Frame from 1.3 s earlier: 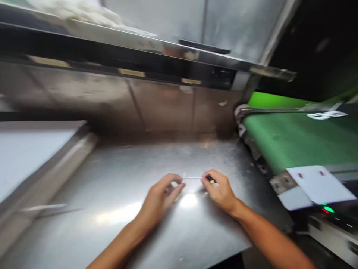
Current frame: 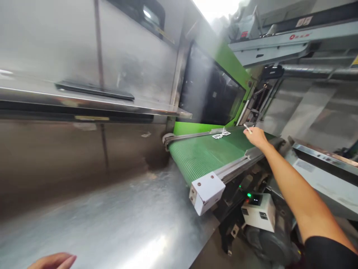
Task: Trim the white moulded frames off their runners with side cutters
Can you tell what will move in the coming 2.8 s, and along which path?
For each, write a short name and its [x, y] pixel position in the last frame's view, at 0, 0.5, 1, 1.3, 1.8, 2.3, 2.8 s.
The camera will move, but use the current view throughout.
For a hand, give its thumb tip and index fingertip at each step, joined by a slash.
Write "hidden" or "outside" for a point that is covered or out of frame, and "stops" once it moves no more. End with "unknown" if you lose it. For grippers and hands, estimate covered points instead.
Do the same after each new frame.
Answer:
side cutters with cream handles: [248, 130] [225, 147] [171, 186] [71, 259] [76, 256] [137, 196] [124, 204]
white moulded frame: [218, 136] [215, 137] [161, 125] outside outside outside outside
white moulded frame: [226, 133] [205, 144] [162, 167] [89, 207] [107, 208] [98, 218] [94, 225]
thin white plastic runner: [223, 132] [221, 131] [186, 121] [53, 251] [65, 240] [48, 250] [34, 259]
right hand: [244, 132]/[248, 133] [215, 132]/[219, 132] [187, 124]/[185, 118] [75, 255]/[53, 240] [76, 250]/[56, 236] [120, 205]/[127, 188] [109, 213]/[114, 200]

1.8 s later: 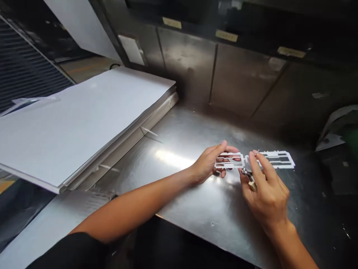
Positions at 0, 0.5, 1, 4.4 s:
side cutters with cream handles: [248, 176] [298, 171] [295, 172] hidden
white moulded frame: [229, 161] [215, 150] [212, 151] [220, 147]
white moulded frame: [275, 160] [262, 161] [261, 164] [263, 140]
thin white plastic runner: [247, 159] [237, 155] [235, 156] [241, 144]
left hand: [230, 140]/[238, 152] [206, 122]/[223, 144] [202, 117]/[217, 143] [229, 146]/[223, 142]
right hand: [244, 169]/[248, 153] [279, 165]/[285, 153] [283, 169]/[276, 155] unknown

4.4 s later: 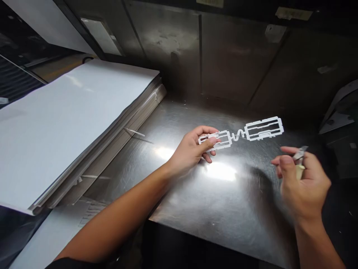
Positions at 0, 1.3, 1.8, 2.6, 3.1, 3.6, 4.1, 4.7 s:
side cutters with cream handles: hidden [250, 166] [239, 172] [243, 180] [277, 166] [250, 163] stops
white moulded frame: [215, 141] [227, 157] [202, 194] stops
white moulded frame: [264, 129] [283, 156] [270, 156] [220, 136] [232, 157] [228, 148] [230, 151] [231, 153]
thin white plastic runner: [238, 135] [253, 155] [244, 159] [230, 161] [254, 165] [256, 148] [257, 151] [259, 154]
left hand: [224, 139]/[219, 135] [234, 154]/[231, 149] [233, 154]/[229, 151] [233, 148]/[222, 151] [238, 163]/[232, 161] [235, 150]/[226, 152] [236, 153]/[228, 156] [238, 155]/[229, 157]

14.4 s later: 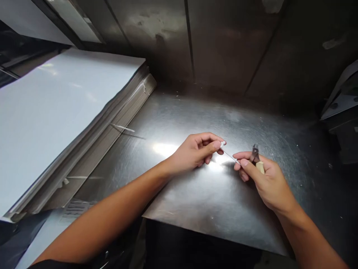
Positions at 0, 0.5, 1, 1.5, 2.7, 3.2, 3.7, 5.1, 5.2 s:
side cutters with cream handles: [257, 159] [270, 156] [274, 154] [273, 154] [273, 156] [273, 154] [269, 154] [274, 153] [273, 154]
thin white plastic runner: [228, 154] [227, 149] [232, 152] [234, 153] [234, 155] [235, 153] [235, 154] [237, 156] [238, 156]
left hand: [226, 143]/[224, 145] [222, 137]/[223, 142] [225, 155]/[225, 146] [224, 162]/[228, 149] [219, 157]/[230, 151] [220, 157]/[230, 150] [219, 157]/[232, 150] [227, 158]/[229, 157] [227, 160]/[229, 158]
right hand: [240, 158]/[234, 158] [245, 157]/[245, 151] [248, 153]/[250, 149] [250, 152]/[249, 152] [253, 159]/[252, 163] [255, 153]/[252, 156] [253, 154]/[254, 164] [260, 152]/[255, 153] [259, 153]/[256, 154]

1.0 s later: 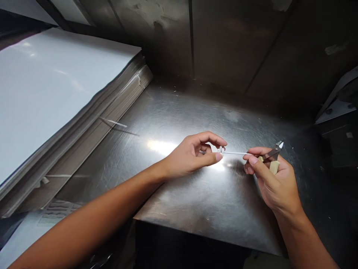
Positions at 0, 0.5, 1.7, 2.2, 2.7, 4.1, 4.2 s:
thin white plastic runner: [232, 153] [234, 154] [234, 157] [236, 155] [236, 156] [238, 158] [239, 158]
left hand: [225, 156]/[225, 147] [224, 163]/[227, 150] [218, 158]/[230, 152] [219, 158]/[230, 151] [219, 158]/[233, 151] [228, 160]/[229, 158] [227, 162]/[229, 159]
right hand: [248, 155]/[249, 150] [250, 154]/[248, 154] [254, 162]/[253, 165] [256, 156]/[252, 158] [254, 157]/[254, 167] [262, 155]/[256, 155] [260, 156]/[257, 157]

